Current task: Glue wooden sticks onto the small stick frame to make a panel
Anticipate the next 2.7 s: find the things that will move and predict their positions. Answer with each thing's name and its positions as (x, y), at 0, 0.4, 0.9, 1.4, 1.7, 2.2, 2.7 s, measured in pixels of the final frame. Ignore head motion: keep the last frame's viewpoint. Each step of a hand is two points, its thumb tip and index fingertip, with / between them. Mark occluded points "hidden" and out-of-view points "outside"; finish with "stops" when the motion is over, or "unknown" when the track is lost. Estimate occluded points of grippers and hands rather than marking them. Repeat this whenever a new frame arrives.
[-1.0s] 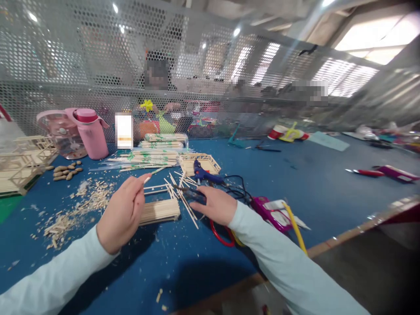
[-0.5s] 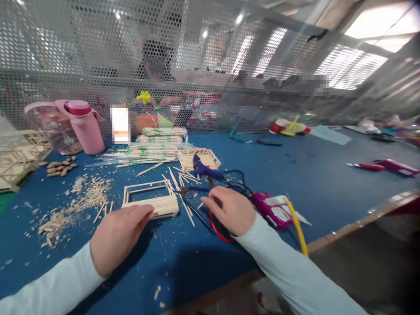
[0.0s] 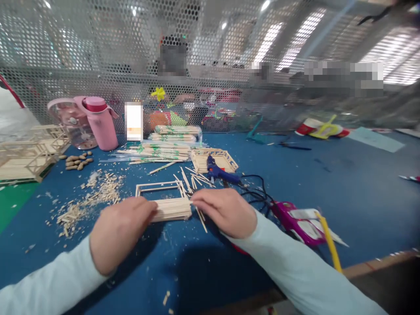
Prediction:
thin wooden stick: (172, 203) (161, 198) (160, 198) (162, 199) (168, 198) (173, 198) hidden
left hand: (152, 209)/(153, 208) (131, 188)/(129, 184) (139, 192)/(135, 187) (143, 198)/(146, 187) (167, 218)/(174, 203) (167, 220)/(174, 203) (166, 213)/(172, 199)
right hand: (194, 200)/(189, 206) (187, 193)/(182, 197) (185, 193)/(179, 198) (185, 196)/(179, 200) (184, 197)/(178, 200) (192, 199)/(185, 198) (180, 213)/(169, 198)

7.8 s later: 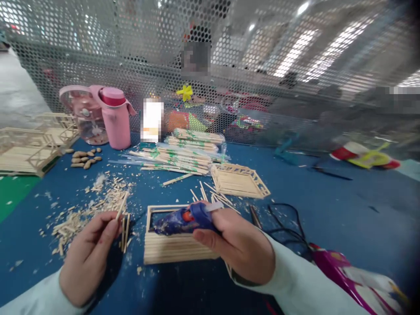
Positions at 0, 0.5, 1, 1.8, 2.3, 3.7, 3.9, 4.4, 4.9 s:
blue hot glue gun: (187, 220) (186, 219) (267, 181) (237, 190) (241, 191) stops
thin wooden stick: (121, 207) (125, 207) (149, 217) (192, 229) (191, 230) hidden hidden hidden hidden
left hand: (119, 221)/(121, 218) (120, 221)/(123, 219) (136, 227)/(144, 222) (184, 227)/(181, 240) (184, 228)/(182, 238) (142, 251)/(152, 223) (143, 252)/(154, 227) (143, 256)/(151, 222) (136, 256)/(150, 229)
right hand: (196, 229)/(191, 226) (191, 228)/(188, 225) (271, 189)/(273, 205) (243, 196)/(241, 178) (257, 193)/(255, 175) (192, 261)/(184, 231) (197, 273)/(202, 218) (205, 272)/(219, 210) (214, 262)/(213, 228)

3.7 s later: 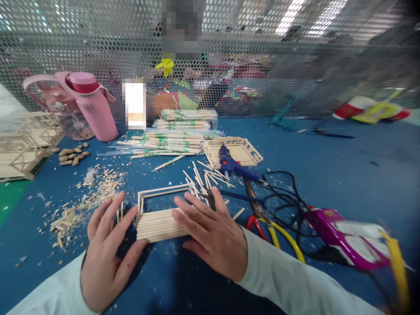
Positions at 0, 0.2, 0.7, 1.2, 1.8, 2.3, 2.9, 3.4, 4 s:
thin wooden stick: (203, 227) (203, 227) (203, 227) (203, 227) (203, 227) (217, 222) (186, 187) (172, 202) (175, 207)
left hand: (135, 233)/(139, 207) (136, 235)/(142, 210) (138, 238)/(138, 206) (132, 239)/(140, 213) (141, 240)/(126, 202) (144, 242)/(138, 207) (135, 241)/(128, 205) (132, 208)/(143, 202) (137, 200)/(135, 196)
right hand: (183, 236)/(173, 210) (188, 245)/(190, 195) (196, 243)/(208, 185) (204, 234)/(204, 204) (221, 229)/(235, 234) (220, 219)/(225, 217) (222, 202)/(218, 205) (214, 200)/(205, 200) (214, 201)/(205, 204)

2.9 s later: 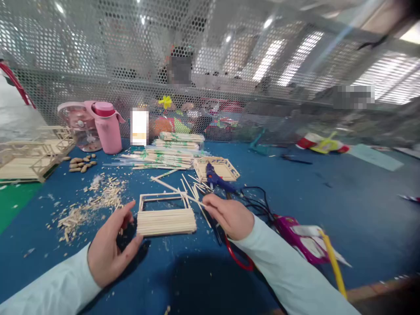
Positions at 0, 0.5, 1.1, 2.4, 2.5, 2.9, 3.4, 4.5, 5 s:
blue-handled cutting pliers: hidden hidden hidden hidden hidden hidden hidden (214, 204) (228, 194)
thin wooden stick: (178, 192) (166, 197) (166, 200) (172, 206) (176, 206) (198, 209) (200, 214) (206, 212) (226, 243)
left hand: (137, 232)/(133, 202) (136, 203)/(145, 201) (140, 199)/(136, 199) (141, 194)/(136, 186) (165, 199)/(165, 195) (191, 205)/(188, 210) (191, 213)/(191, 220) (188, 208)/(190, 210) (202, 229)/(204, 240)
right hand: (206, 204)/(203, 208) (200, 202)/(193, 203) (200, 204)/(193, 207) (194, 207)/(189, 210) (193, 207)/(189, 210) (199, 204)/(192, 203) (200, 212)/(191, 211) (225, 223)/(222, 209) (252, 230)/(245, 232)

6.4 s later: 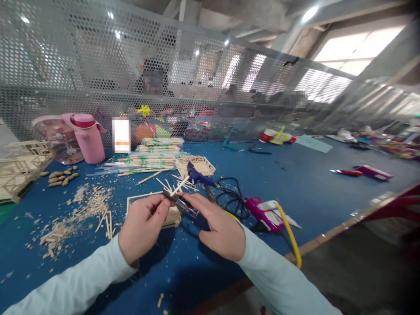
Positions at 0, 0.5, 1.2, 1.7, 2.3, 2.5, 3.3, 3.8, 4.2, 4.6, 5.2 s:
blue-handled cutting pliers: (179, 203) (180, 209) (189, 197) hidden hidden hidden hidden hidden (187, 192) stops
thin wooden stick: (176, 189) (174, 196) (146, 230) (161, 206) (150, 204) (150, 206) (151, 208) hidden hidden hidden hidden
left hand: (170, 198)/(168, 218) (175, 202)/(171, 222) (151, 230)/(176, 213) (155, 205)/(158, 180) (129, 198)/(126, 197) (131, 200)/(128, 199) (129, 202)/(123, 194) (163, 225)/(169, 208) stops
right hand: (204, 232)/(179, 195) (194, 226)/(180, 193) (191, 208)/(200, 190) (178, 203)/(173, 205) (172, 199)/(169, 205) (171, 198)/(168, 205) (174, 203)/(170, 205) (183, 194)/(175, 194) (176, 208)/(168, 200) (171, 199)/(168, 207) (188, 189)/(179, 188)

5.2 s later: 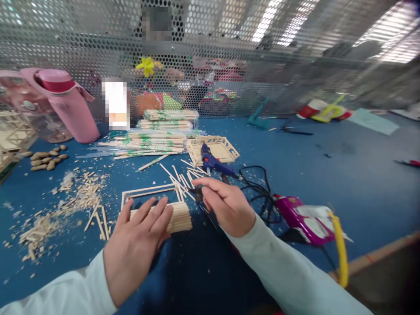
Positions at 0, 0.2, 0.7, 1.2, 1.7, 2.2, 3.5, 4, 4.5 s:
blue hot glue gun: (214, 163) (214, 163) (214, 163) (214, 163) (214, 163) (214, 163) hidden (221, 184) (181, 189)
left hand: (165, 229)/(174, 208) (167, 230)/(175, 209) (124, 232)/(114, 198) (127, 234)/(125, 203) (144, 236)/(146, 206) (168, 232)/(165, 216) unknown
right hand: (203, 187)/(190, 183) (190, 201)/(182, 199) (186, 202)/(176, 202) (187, 204)/(177, 202) (185, 206)/(179, 205) (225, 173)/(208, 161) unknown

